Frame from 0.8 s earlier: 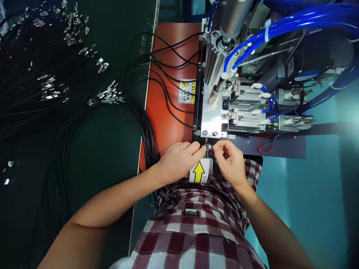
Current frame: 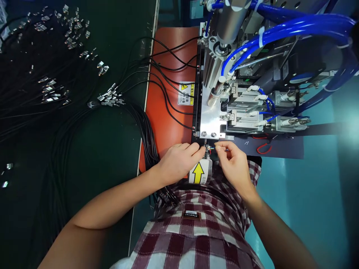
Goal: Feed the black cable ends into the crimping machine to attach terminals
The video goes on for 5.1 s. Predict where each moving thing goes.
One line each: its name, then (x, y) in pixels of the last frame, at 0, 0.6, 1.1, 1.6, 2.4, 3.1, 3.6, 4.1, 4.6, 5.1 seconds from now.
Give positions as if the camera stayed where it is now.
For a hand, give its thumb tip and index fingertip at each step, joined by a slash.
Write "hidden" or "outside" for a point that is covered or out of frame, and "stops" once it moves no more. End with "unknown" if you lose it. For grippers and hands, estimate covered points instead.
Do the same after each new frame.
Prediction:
black cable with metal connector: (205, 149) (205, 148) (206, 149) (206, 148) (205, 148) (207, 149) (207, 148) (207, 148) (192, 146) (188, 144)
left hand: (197, 153)/(203, 148) (197, 153)/(204, 147) (196, 154)/(203, 148) (196, 153)/(203, 148) (197, 155)/(204, 147) (199, 158)/(206, 149) (198, 157)/(207, 148) (197, 158)/(206, 148) (174, 162)/(182, 146) (172, 158)/(182, 144)
right hand: (216, 145)/(214, 146) (213, 146)/(213, 148) (215, 150)/(211, 154) (214, 150)/(213, 154) (217, 147)/(214, 149) (214, 145)/(212, 149) (214, 146)/(214, 150) (213, 144)/(213, 150) (214, 145)/(213, 150) (233, 159)/(227, 158)

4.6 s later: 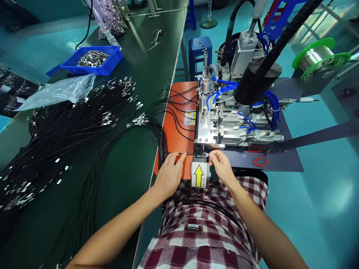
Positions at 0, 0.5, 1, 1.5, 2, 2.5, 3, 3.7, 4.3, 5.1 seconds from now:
black cable with metal connector: (194, 155) (191, 153) (187, 138) (183, 136) stops
black cable with metal connector: hidden hidden hidden (173, 168) (201, 169) (203, 164) (200, 162) (197, 163) (199, 162) (203, 161)
left hand: (180, 166)/(187, 154) (179, 162)/(186, 152) (177, 140)/(185, 137) (171, 161)/(176, 164) (201, 173)/(207, 169) (202, 167)/(207, 169) (200, 164)/(207, 164) (199, 164)/(203, 163) (201, 158)/(203, 160) (204, 158)/(203, 162)
right hand: (210, 152)/(210, 157) (229, 166)/(226, 168) (233, 171)/(232, 172) (222, 175)/(220, 176) (207, 172)/(208, 169) (208, 162)/(207, 167) (209, 163)/(206, 159) (206, 168)/(200, 160) (204, 164)/(203, 166) (211, 159)/(210, 160)

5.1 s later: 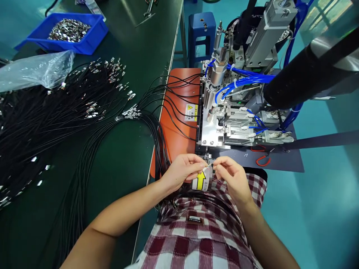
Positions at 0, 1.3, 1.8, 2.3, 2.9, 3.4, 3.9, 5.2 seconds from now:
left hand: (209, 164)/(207, 167) (208, 166)/(205, 168) (208, 166)/(205, 168) (208, 169)/(208, 168) (205, 165)/(203, 169) (207, 164)/(203, 168) (207, 164)/(202, 168) (208, 173)/(206, 174)
right hand: (216, 165)/(214, 165) (211, 167)/(209, 169) (210, 166)/(209, 169) (213, 167)/(212, 172) (206, 170)/(206, 174) (213, 169)/(212, 168) (211, 175)/(208, 172) (212, 170)/(211, 173)

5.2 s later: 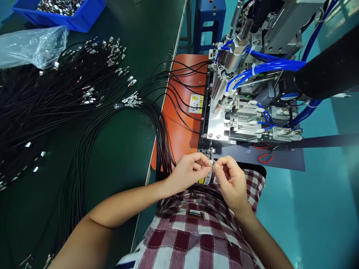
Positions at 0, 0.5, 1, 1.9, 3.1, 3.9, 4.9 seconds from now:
black cable with metal connector: (210, 164) (211, 164) (210, 164) (213, 164) (212, 150) stops
left hand: (212, 168)/(210, 168) (213, 166)/(209, 167) (215, 166)/(208, 166) (215, 168)/(209, 168) (204, 154)/(212, 151) stops
right hand: (216, 165)/(215, 168) (219, 164)/(216, 165) (216, 166)/(215, 165) (215, 166)/(216, 173) (217, 149)/(217, 154) stops

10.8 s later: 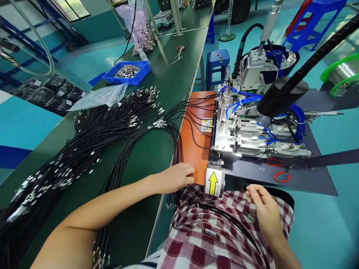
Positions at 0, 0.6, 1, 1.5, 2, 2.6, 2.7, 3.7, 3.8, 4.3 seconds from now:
black cable with metal connector: (191, 178) (219, 175) (217, 171) (216, 170) (216, 172) (217, 177) (216, 177) (215, 179) (215, 178) (215, 170)
left hand: (190, 185)/(190, 186) (221, 180)/(225, 177) (220, 173)/(220, 174) (219, 172)/(219, 171) (218, 173)/(219, 172) (217, 177)/(219, 175) (216, 177)/(217, 174) (217, 179)/(216, 178) (217, 179)/(216, 178) (215, 168)/(216, 170)
right hand: (249, 189)/(248, 191) (227, 178)/(226, 175) (226, 172)/(225, 173) (222, 171)/(222, 172) (225, 170)/(224, 171) (220, 176)/(221, 180) (220, 176)/(220, 180) (219, 178)/(220, 184) (218, 178)/(219, 184) (221, 173)/(217, 178)

